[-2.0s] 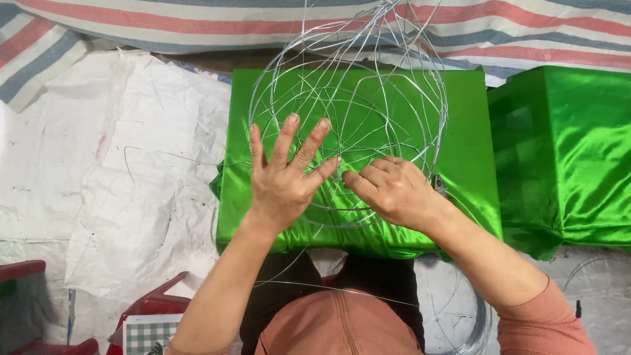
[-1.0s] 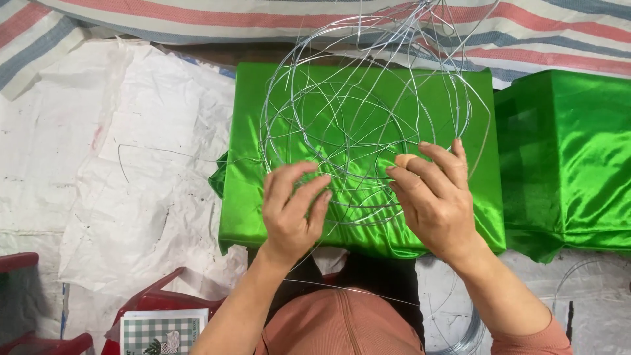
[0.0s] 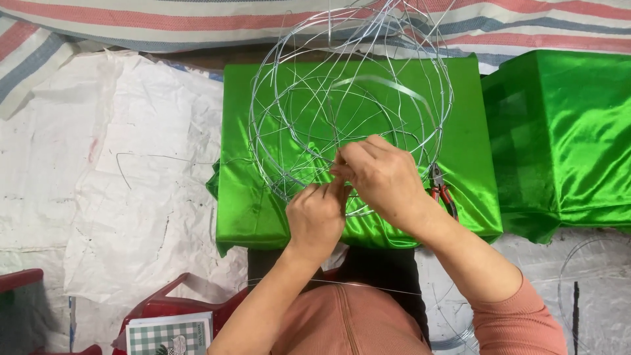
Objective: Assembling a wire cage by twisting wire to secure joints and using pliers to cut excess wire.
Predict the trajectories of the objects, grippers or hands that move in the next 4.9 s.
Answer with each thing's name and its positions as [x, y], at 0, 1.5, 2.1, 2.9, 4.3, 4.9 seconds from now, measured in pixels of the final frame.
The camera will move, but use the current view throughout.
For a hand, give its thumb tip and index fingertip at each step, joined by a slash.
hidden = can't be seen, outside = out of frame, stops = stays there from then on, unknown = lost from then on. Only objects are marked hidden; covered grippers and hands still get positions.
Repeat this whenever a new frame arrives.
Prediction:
silver wire cage: [350, 110] [353, 109] [351, 107] [346, 107] [361, 119] [364, 120]
left hand: [343, 185]/[342, 182] [353, 176]/[340, 161] [353, 179]/[335, 168] [351, 175]/[349, 168] [381, 193]/[383, 190] [359, 169]/[368, 164]
right hand: [331, 164]/[349, 164] [350, 137]/[352, 132] [343, 134]/[350, 128] [431, 100]/[443, 66] [425, 32]/[426, 12] [374, 107]/[382, 46]

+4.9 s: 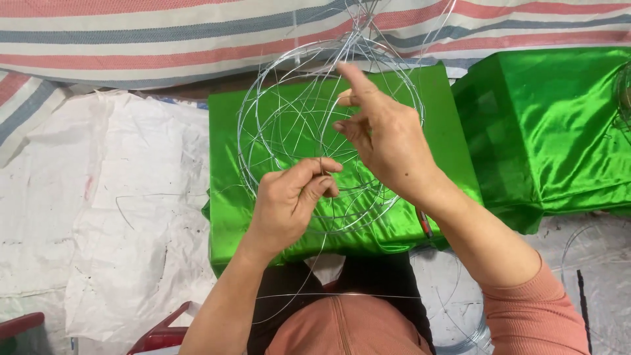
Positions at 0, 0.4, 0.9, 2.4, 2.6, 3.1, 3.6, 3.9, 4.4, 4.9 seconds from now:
silver wire cage: [330, 133] [330, 135] [330, 137] [327, 139] [325, 136] [326, 137] [321, 142] [323, 138] [312, 111] [312, 115]
left hand: [331, 178]/[340, 173] [332, 184]/[346, 180] [328, 172]/[333, 151] [349, 204]/[350, 186] [348, 202]/[339, 182] [345, 251]/[342, 221] [336, 294]/[337, 291] [344, 276]/[340, 257] [325, 178]/[323, 140] [333, 175]/[320, 182]
right hand: [341, 120]/[338, 65] [341, 126]/[352, 129] [340, 135]/[346, 119] [329, 145]/[320, 129] [356, 190]/[341, 173] [374, 175]/[358, 180] [369, 193]/[345, 195] [348, 225]/[346, 208] [358, 168]/[354, 158] [356, 221]/[348, 211]

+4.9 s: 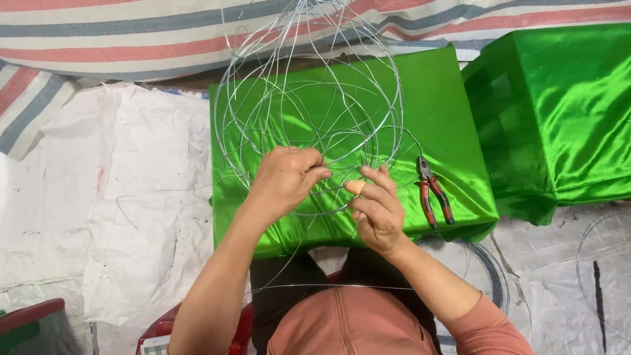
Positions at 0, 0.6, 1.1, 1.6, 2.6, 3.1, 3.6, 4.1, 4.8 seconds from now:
left hand: [332, 169]/[319, 175] [332, 169]/[342, 145] [325, 159]/[342, 134] [319, 152]/[330, 136] [315, 149]/[322, 127] [322, 150]/[326, 131] [325, 154]/[330, 135] [319, 156]/[331, 149] [314, 154]/[327, 150]
right hand: [355, 216]/[347, 205] [363, 241]/[353, 257] [344, 248]/[348, 210] [334, 210]/[332, 188] [318, 166]/[323, 166] [345, 199]/[349, 194] [312, 201]/[342, 198] [313, 210]/[333, 194] [317, 189]/[339, 199]

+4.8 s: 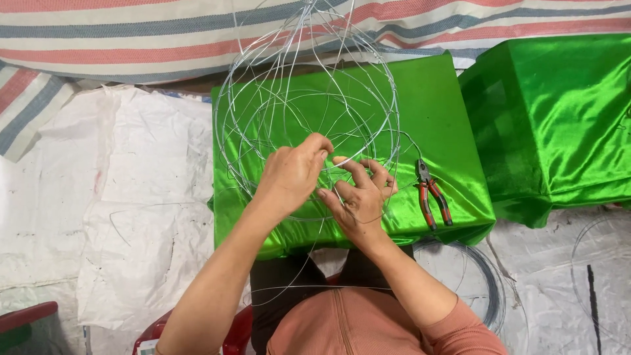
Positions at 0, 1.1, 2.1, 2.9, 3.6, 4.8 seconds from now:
left hand: [317, 154]/[330, 150] [320, 183]/[312, 176] [316, 193]/[324, 163] [327, 195]/[337, 176] [308, 182]/[309, 194] [336, 156]/[305, 179]
right hand: [319, 189]/[340, 199] [322, 192]/[342, 200] [353, 234]/[330, 229] [350, 250]/[335, 256] [295, 153]/[289, 194] [236, 52]/[242, 88]

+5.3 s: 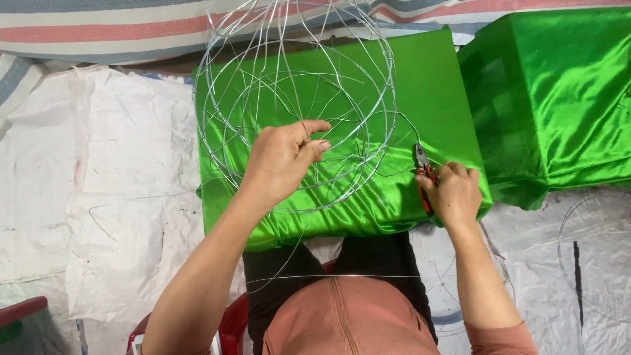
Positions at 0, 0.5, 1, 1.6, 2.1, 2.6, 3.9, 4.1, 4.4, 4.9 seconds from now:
red and black pliers: [425, 175] [423, 174] [446, 185] [330, 228] [330, 213] [334, 219] [333, 223] [376, 220] [421, 170] [413, 163]
left hand: [327, 148]/[332, 136] [322, 147]/[324, 127] [316, 148]/[321, 137] [312, 149]/[318, 136] [318, 150]/[323, 152] [321, 155]/[322, 160] [321, 159]/[323, 147] [316, 155]/[313, 121] [267, 154]/[270, 133] [271, 202]/[279, 191]
right hand: [420, 182]/[434, 177] [416, 183]/[429, 182] [436, 200]/[439, 191] [348, 274]/[327, 244] [351, 260]/[336, 232] [351, 259]/[347, 242] [343, 264]/[338, 247] [374, 257]/[372, 244] [415, 191]/[422, 184] [411, 174]/[421, 167]

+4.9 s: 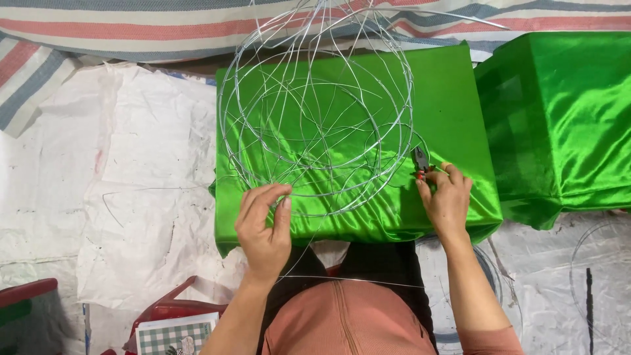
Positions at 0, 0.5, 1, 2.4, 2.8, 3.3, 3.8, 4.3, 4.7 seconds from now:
left hand: [283, 197]/[291, 187] [310, 193]/[314, 182] [340, 162]/[328, 163] [303, 163]/[305, 151] [331, 123]/[335, 126] [325, 115]/[337, 116] [397, 50]/[345, 79] outside [277, 212]/[277, 203]
right hand: [421, 183]/[431, 177] [330, 144]/[327, 126] [322, 116]/[314, 127] [336, 161]/[335, 136] [332, 158]/[328, 148] [323, 165]/[320, 163] [346, 169]/[329, 173] [338, 160]/[323, 140] [397, 177]/[397, 164]

